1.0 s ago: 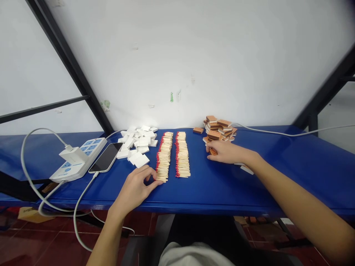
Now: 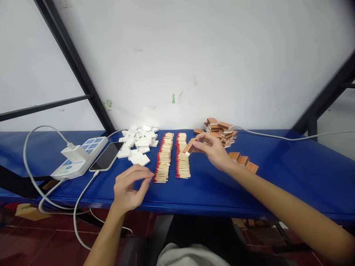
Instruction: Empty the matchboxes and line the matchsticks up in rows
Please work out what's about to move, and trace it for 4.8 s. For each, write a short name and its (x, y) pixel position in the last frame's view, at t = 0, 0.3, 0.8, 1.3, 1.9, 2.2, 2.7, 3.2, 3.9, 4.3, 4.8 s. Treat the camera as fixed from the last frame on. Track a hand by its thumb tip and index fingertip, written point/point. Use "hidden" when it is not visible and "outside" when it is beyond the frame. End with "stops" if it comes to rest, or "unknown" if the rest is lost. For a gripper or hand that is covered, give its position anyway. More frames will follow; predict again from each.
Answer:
orange matchbox sleeve: (189, 147) (178, 152) (163, 155) (163, 158) (165, 162) (165, 163) (168, 164) (171, 166) (172, 163) (178, 145) (207, 135)
white matchbox tray: (187, 154) (171, 155) (154, 157) (157, 158) (157, 163) (157, 164) (158, 164) (159, 165) (159, 164) (159, 165) (149, 153)
left hand: (150, 176)/(155, 177) (154, 162)/(156, 160) (155, 162)/(153, 152) (157, 164)/(156, 156) (156, 166)/(160, 160) (156, 168)/(160, 164) (153, 168)/(156, 166) (152, 169)/(156, 166) (151, 168)/(155, 166) (151, 168)/(155, 166) (143, 160)/(143, 155)
right hand: (193, 143)/(195, 144) (180, 147)/(183, 148) (167, 160)/(159, 151) (170, 155)/(171, 158) (168, 168)/(171, 165) (168, 170)/(170, 165) (171, 171)/(176, 167) (175, 172)/(179, 167) (179, 169)/(178, 164) (184, 149)/(184, 145) (207, 140)/(211, 138)

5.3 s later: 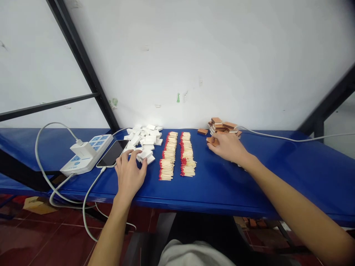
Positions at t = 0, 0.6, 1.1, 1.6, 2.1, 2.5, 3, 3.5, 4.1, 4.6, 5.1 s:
left hand: (146, 159)/(143, 152) (159, 167)/(160, 162) (159, 166)/(160, 158) (155, 166)/(159, 156) (155, 166)/(160, 157) (156, 166)/(160, 159) (157, 166)/(161, 159) (157, 166)/(161, 159) (156, 167)/(162, 163) (156, 168)/(160, 170) (154, 172)/(156, 174)
right hand: (210, 145)/(214, 146) (203, 165)/(201, 165) (199, 164)/(199, 165) (202, 166)/(207, 167) (197, 162)/(204, 166) stops

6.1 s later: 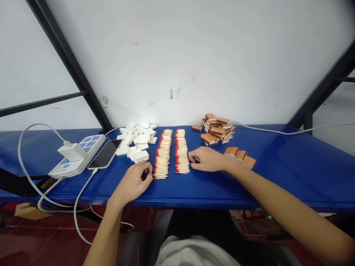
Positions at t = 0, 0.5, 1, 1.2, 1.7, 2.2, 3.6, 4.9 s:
orange matchbox sleeve: (231, 151) (231, 151) (231, 151) (231, 151) (231, 151) (229, 152) (185, 153) (189, 171)
white matchbox tray: hidden hidden hidden hidden hidden hidden (179, 160) (179, 172)
left hand: (150, 173)/(149, 177) (153, 174)/(150, 178) (151, 181)/(145, 181) (153, 180)/(146, 180) (159, 179)/(148, 179) (148, 169)/(145, 172) (184, 163)/(181, 150) (178, 177)/(180, 168)
right hand: (194, 165)/(197, 164) (193, 165)/(196, 163) (194, 165)/(197, 163) (194, 165)/(196, 164) (195, 153)/(197, 154) (226, 155)/(225, 149) (188, 163)/(185, 144) (189, 173)/(186, 167)

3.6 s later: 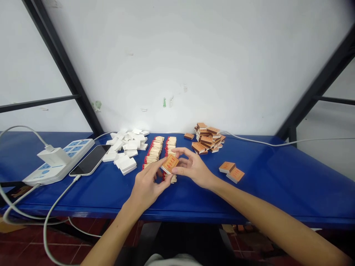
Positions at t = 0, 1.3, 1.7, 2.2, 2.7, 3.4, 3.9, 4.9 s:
orange matchbox sleeve: (170, 163) (174, 183) (174, 185) (175, 184) (181, 182) (199, 144) stops
white matchbox tray: (165, 170) (165, 182) (165, 185) (165, 184) (168, 183) (170, 180) (169, 180) (152, 162)
left hand: (170, 173)/(168, 160) (164, 188)/(166, 178) (163, 191)/(166, 180) (162, 189)/(166, 179) (162, 189)/(165, 178) (162, 187)/(164, 177) (162, 185)/(164, 175) (146, 169)/(145, 162)
right hand: (173, 173)/(172, 154) (174, 184)/(172, 177) (175, 191)/(173, 182) (180, 195)/(178, 183) (187, 189)/(185, 180) (197, 147)/(202, 146) (194, 152)/(194, 151) (171, 190)/(186, 185)

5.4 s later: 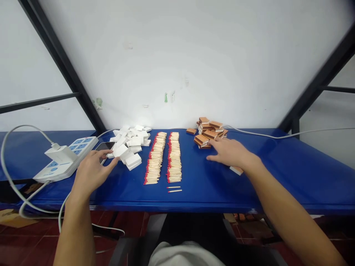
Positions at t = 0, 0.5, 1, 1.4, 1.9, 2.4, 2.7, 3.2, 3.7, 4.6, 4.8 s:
orange matchbox sleeve: (221, 162) (214, 164) (193, 162) (192, 160) (185, 157) (180, 157) (178, 156) (178, 161) (181, 163) (206, 133) (204, 134)
white matchbox tray: (120, 151) (118, 161) stops
white matchbox tray: hidden hidden hidden hidden (184, 153) (175, 158) (170, 159) (169, 162) (171, 164) (174, 163) (173, 161)
left hand: (118, 157)/(113, 153) (118, 155)/(113, 149) (175, 191)/(179, 170) (177, 183)/(173, 160) (166, 167)/(166, 164) (166, 169)/(168, 163) (168, 164)/(170, 158) (170, 167)/(173, 160) (167, 168)/(174, 161) (167, 168)/(173, 161) (166, 166)/(171, 160)
right hand: (207, 157)/(209, 149) (215, 173)/(204, 163) (190, 169)/(184, 159) (189, 163)/(192, 162) (186, 162)/(187, 154) (182, 153)/(188, 155) (181, 160)/(187, 156) (181, 170)/(176, 153) (186, 170)/(177, 161) (204, 138)/(205, 133) (201, 137)/(203, 133)

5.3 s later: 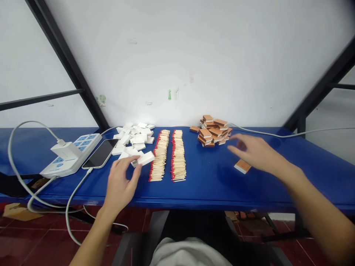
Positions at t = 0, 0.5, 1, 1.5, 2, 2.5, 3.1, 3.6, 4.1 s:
orange matchbox sleeve: (243, 166) (225, 155) (163, 159) (153, 164) (156, 176) (177, 165) (215, 125) (213, 128) (212, 128)
white matchbox tray: (146, 158) (125, 172) (116, 175) stops
white matchbox tray: hidden (217, 158) (156, 163) (146, 165) (150, 176) (153, 176) stops
left hand: (140, 166)/(140, 159) (129, 174)/(128, 165) (152, 166)/(157, 163) (146, 168)/(147, 165) (147, 181)/(151, 170) stops
right hand: (229, 147)/(228, 141) (222, 164)/(218, 155) (166, 163)/(159, 156) (156, 170)/(157, 161) (162, 183)/(161, 171) (183, 168)/(180, 159) (214, 129)/(215, 124) (216, 130)/(214, 128) (208, 140)/(204, 139)

